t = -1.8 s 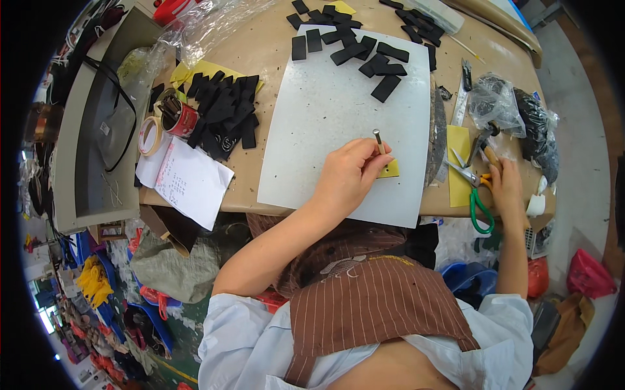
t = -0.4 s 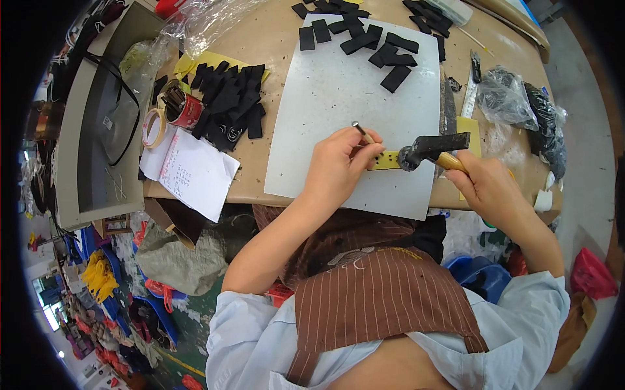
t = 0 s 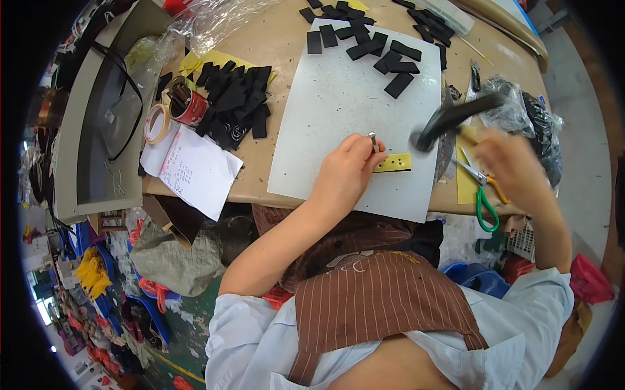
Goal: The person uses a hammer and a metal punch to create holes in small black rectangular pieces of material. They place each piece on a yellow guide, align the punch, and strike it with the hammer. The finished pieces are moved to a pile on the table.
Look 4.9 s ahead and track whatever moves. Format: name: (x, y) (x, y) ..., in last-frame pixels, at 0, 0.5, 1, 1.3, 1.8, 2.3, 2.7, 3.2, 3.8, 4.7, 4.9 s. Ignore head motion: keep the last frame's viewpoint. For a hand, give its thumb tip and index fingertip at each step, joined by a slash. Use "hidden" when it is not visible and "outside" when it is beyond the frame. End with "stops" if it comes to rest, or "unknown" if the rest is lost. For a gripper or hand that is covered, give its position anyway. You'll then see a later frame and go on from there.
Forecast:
claw hammer with wooden handle: (467, 129) (522, 86) (600, 147) (520, 121) (494, 157) stops
metal hole punch: (374, 142) (373, 137) (387, 149) (373, 128) (388, 155) (293, 120) (220, 101) (296, 38) (291, 16) outside outside
yellow guide with holes: (393, 163) (393, 163) (393, 163) (393, 163) (399, 165) (398, 167) (353, 211) (332, 189) stops
black rectangular piece: (394, 171) hidden hidden hidden (406, 159) (395, 160) hidden hidden hidden hidden hidden
bunch of black rectangular pieces: (344, 14) (344, 14) (344, 14) (344, 14) (344, 14) (344, 14) (344, 14) (344, 14) (344, 14) (330, 3) (369, 21)
left hand: (378, 153)/(371, 153) (383, 153)/(370, 151) (389, 163)/(377, 160) (383, 147)/(371, 148) (379, 173)/(382, 151) (382, 176)/(381, 165) (259, 115)/(238, 124) (318, 61)/(296, 63) (306, 44)/(291, 32) (334, 12)/outside (357, 35)/(347, 16)
right hand: (490, 137)/(495, 147) (522, 106)/(508, 118) unknown

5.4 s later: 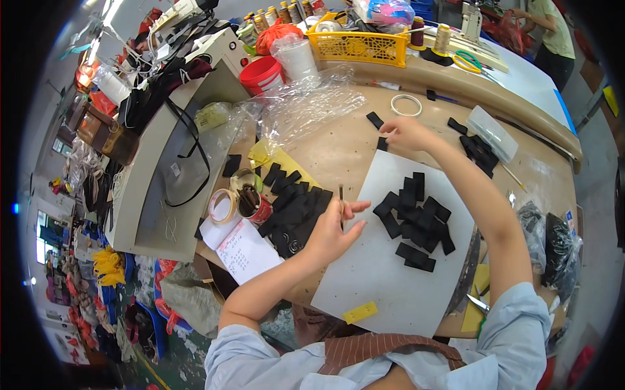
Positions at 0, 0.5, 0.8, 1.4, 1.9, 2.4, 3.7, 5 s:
metal hole punch: (342, 197) (355, 314) (366, 309) (355, 289) (343, 274) (352, 190) (379, 288) (377, 319)
yellow guide with holes: (360, 312) (363, 314) (369, 304) (366, 283) stops
small handful of black rectangular pieces: (378, 127) (371, 132) (404, 188) hidden hidden hidden hidden hidden
black rectangular piece: (431, 95) (431, 95) (431, 95) (431, 95) (432, 106) (438, 284) (399, 303) (398, 305)
black rectangular piece: hidden hidden hidden hidden (384, 208) (382, 205) (399, 301) (399, 303)
left hand: (361, 225)/(346, 218) (362, 319)/(354, 311) (364, 312)/(363, 305) (367, 291)/(366, 273) (363, 281)/(346, 277) (380, 223)/(360, 216) (386, 310)/(372, 304) (378, 317)/(374, 315)
right hand: (388, 142)/(385, 134) (371, 131)/(375, 127) (406, 178)/(407, 174) (432, 114)/(433, 109) (437, 112)/(436, 104) (446, 296)/(449, 275) (415, 310)/(412, 291) (417, 310)/(413, 306)

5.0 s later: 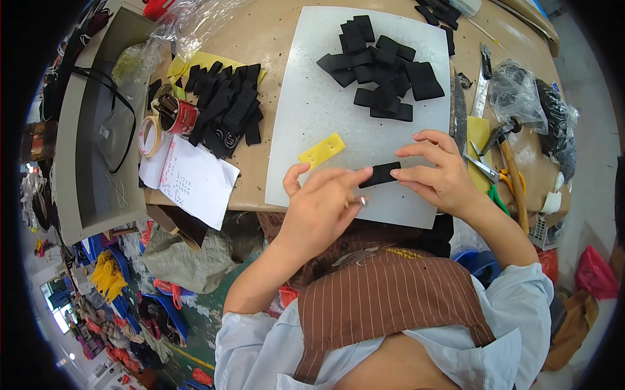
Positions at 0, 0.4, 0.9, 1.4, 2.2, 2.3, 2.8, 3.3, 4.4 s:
metal hole punch: (356, 201) (366, 204) (366, 200) (347, 188) (354, 164) (353, 165) (318, 141) (379, 143) (389, 148)
yellow guide with holes: (321, 151) (321, 151) (316, 158) (376, 174) (380, 174) (379, 174) (378, 176) (384, 178) (384, 178)
black rectangular piece: (380, 175) (381, 175) (381, 174) (360, 177) (357, 179) (356, 179) (358, 178) hidden hidden
black rectangular piece: (380, 174) (381, 173) (381, 171) (361, 176) (357, 178) (356, 178) (358, 176) hidden hidden
left hand: (357, 198)/(350, 194) (351, 201)/(354, 199) (350, 200)/(352, 198) (350, 198)/(339, 195) (366, 187)/(342, 184) (366, 187)/(342, 185) (352, 163)/(345, 158) (385, 158)/(385, 155) (396, 167)/(385, 164)
right hand: (407, 182)/(401, 175) (394, 160)/(387, 148) (331, 148)/(330, 137) (380, 165)/(385, 166) (412, 179)/(406, 167) (407, 182)/(402, 172) (404, 182)/(401, 175) (492, 153)/(496, 135) unknown

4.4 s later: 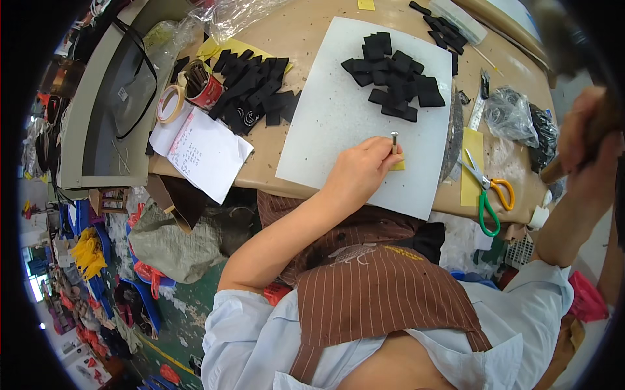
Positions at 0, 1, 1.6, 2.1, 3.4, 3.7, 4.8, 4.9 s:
claw hammer with wooden handle: (596, 102) (451, 123) (586, 120) (512, 147) (504, 148) stops
metal hole punch: (394, 142) (366, 143) (374, 148) (333, 103) (401, 74) (334, 101) (345, 151) (344, 150)
black rectangular piece: hidden hidden hidden hidden hidden (384, 131) (383, 163) (383, 163)
black rectangular piece: hidden hidden hidden hidden hidden (434, 93) (407, 143) (390, 163)
left hand: (399, 160)/(390, 156) (371, 155)/(367, 153) (381, 160)/(367, 159) (354, 118)/(359, 129) (389, 96)/(380, 90) (364, 133)/(342, 131) (365, 183)/(341, 172) (365, 183)/(340, 171)

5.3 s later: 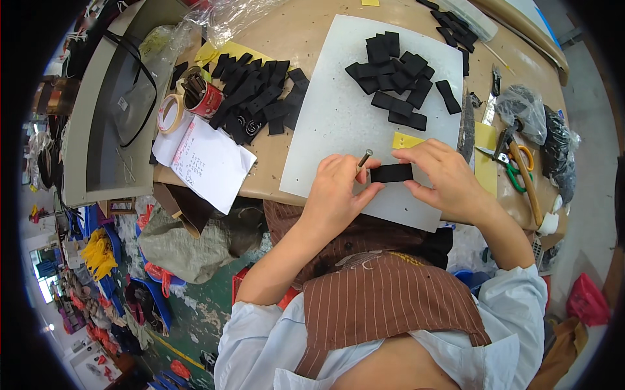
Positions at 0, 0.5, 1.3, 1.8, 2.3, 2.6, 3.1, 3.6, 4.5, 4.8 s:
claw hammer with wooden handle: (517, 157) (517, 157) (517, 157) (517, 157) (517, 157) (517, 157) (517, 157) (515, 151) hidden (488, 128)
metal hole punch: (363, 160) (372, 159) (369, 153) (367, 157) (367, 159) (368, 162) (401, 151) (394, 143) (404, 150) (403, 156)
yellow guide with holes: (408, 141) (408, 141) (413, 132) (388, 172) (389, 171) (392, 170) (403, 178) (393, 184) stops
black rectangular piece: (392, 175) (391, 174) (391, 173) (370, 175) hidden hidden hidden (401, 175) stops
black rectangular piece: (392, 173) (391, 172) (391, 172) (370, 173) hidden hidden hidden (400, 175) stops
left hand: (375, 188)/(356, 180) (373, 187)/(361, 180) (376, 185)/(358, 176) (376, 185)/(359, 177) (375, 186)/(357, 180) (373, 187)/(355, 182) (397, 162)/(399, 163) (398, 157)/(395, 155) (405, 167)/(395, 163) (404, 168)/(391, 164)
right hand: (411, 184)/(398, 156) (415, 186)/(407, 147) (407, 144)/(410, 137) (387, 170)/(394, 170) (419, 173)/(418, 156) (410, 188)/(410, 177) (411, 184)/(411, 178) (517, 158)/(522, 151) unknown

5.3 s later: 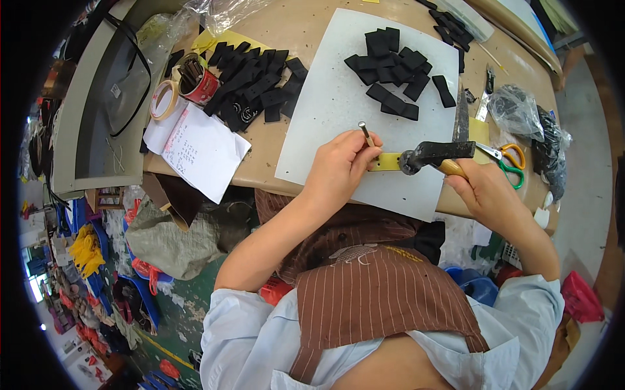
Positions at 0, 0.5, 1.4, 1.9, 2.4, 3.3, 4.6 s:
claw hammer with wooden handle: (447, 163) (471, 140) (509, 155) (495, 158) stops
metal hole punch: (367, 136) (375, 146) (357, 114) (378, 98) (397, 85) (362, 151) (379, 188)
yellow guide with holes: (386, 162) (386, 162) (386, 162) (400, 129) (401, 142) stops
black rectangular piece: (398, 164) (398, 164) (398, 164) (343, 121) hidden hidden hidden
black rectangular piece: (399, 163) (399, 163) (399, 163) (344, 118) hidden hidden hidden
black rectangular piece: (443, 91) (443, 91) (443, 91) (443, 91) (443, 92) (390, 160) (388, 161)
black rectangular piece: (386, 97) (386, 97) (386, 97) (386, 97) (388, 121) (390, 163) (387, 166)
left hand: (377, 148)/(373, 150) (382, 158)/(372, 151) (375, 144)/(366, 133) (328, 136)/(324, 119) (380, 97)/(379, 88) (371, 179)/(349, 170) (358, 184)/(368, 175)
right hand: (447, 181)/(463, 178) (490, 155)/(487, 146) (511, 160)/(518, 146) (403, 154)/(397, 133) (448, 113)/(450, 101) (412, 175)/(405, 145) (410, 177)/(407, 164)

